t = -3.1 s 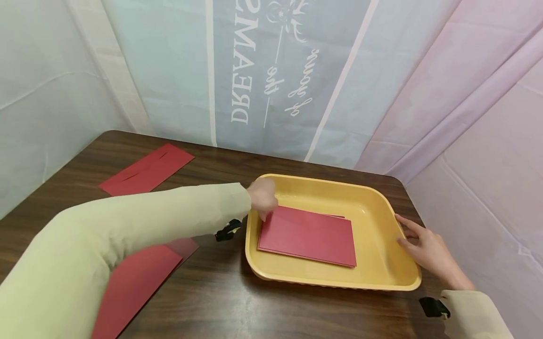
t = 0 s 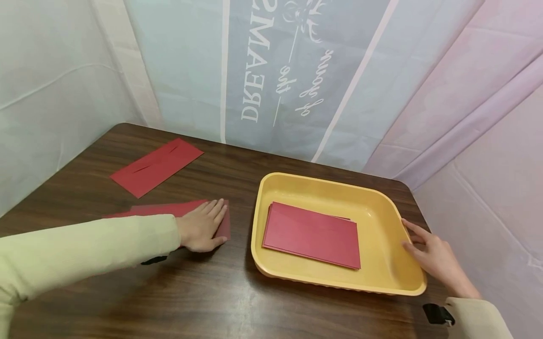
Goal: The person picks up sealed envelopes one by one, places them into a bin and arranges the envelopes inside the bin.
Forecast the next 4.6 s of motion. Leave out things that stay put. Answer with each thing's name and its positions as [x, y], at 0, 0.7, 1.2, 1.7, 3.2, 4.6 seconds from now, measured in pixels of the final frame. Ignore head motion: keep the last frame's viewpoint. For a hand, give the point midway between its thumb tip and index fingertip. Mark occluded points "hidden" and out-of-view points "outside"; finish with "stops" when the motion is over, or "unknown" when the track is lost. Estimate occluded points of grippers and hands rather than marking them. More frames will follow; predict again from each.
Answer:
red envelope: [157, 213] [169, 214] [174, 219] [171, 221] hidden [177, 199]
left hand: [228, 224] [224, 215] [174, 218] [152, 225] unknown

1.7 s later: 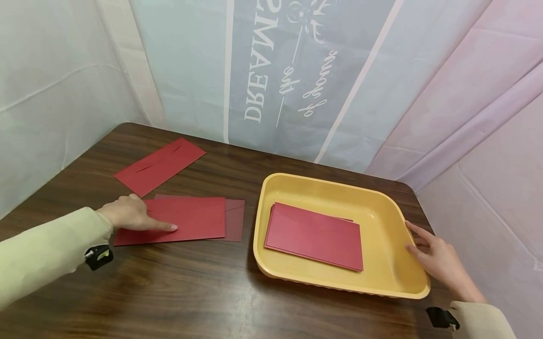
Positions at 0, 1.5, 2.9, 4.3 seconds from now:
red envelope: [174, 220] hidden [180, 199] [241, 196]

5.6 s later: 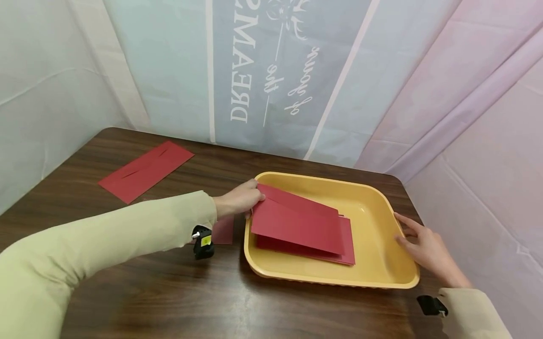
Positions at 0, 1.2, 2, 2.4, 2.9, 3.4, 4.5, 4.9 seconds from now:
red envelope: [298, 220] [306, 230] stops
maroon envelope with a foil emblem: [222, 231] [222, 231] [222, 231] [222, 231] [222, 231] [222, 231] [183, 220] [184, 221]
left hand: [267, 196] [276, 204] [277, 214] [277, 211] [263, 187] [203, 198] [159, 213] [159, 214]

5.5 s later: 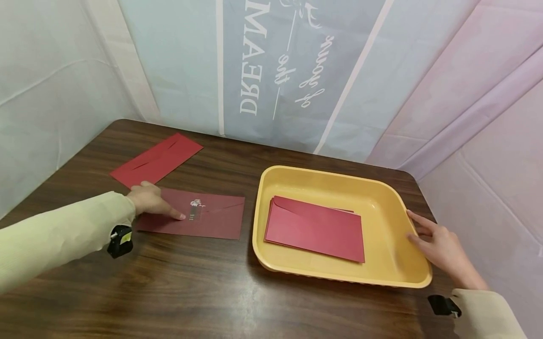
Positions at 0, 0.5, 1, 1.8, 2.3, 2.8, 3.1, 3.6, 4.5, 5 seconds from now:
maroon envelope with a foil emblem: [193, 214] [194, 213] [196, 206] [198, 203] [200, 182] [211, 176] [230, 182] [260, 190] [311, 212] [318, 225]
left hand: [166, 206] [165, 201] [162, 185] [166, 180] [164, 163] [174, 157] [195, 163] [227, 168] [282, 183] [293, 200]

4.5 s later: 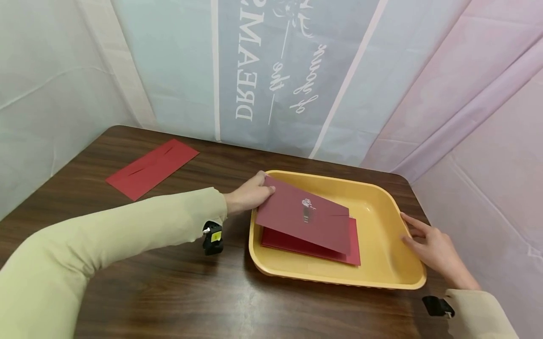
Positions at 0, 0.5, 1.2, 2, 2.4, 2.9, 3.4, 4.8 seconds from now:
maroon envelope with a foil emblem: [305, 216] [312, 228] [310, 233] stops
left hand: [277, 187] [288, 204] [279, 213] [282, 213] [283, 215] [279, 202] [224, 176] [136, 180]

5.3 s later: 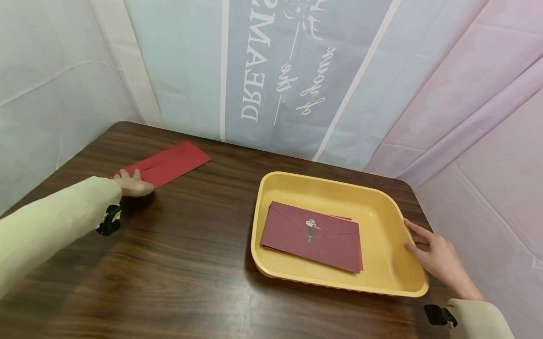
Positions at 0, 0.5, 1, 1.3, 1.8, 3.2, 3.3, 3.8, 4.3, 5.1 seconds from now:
red envelope: hidden hidden hidden [181, 183] [183, 183] [180, 180] [182, 180] [199, 176] [238, 192] [292, 215]

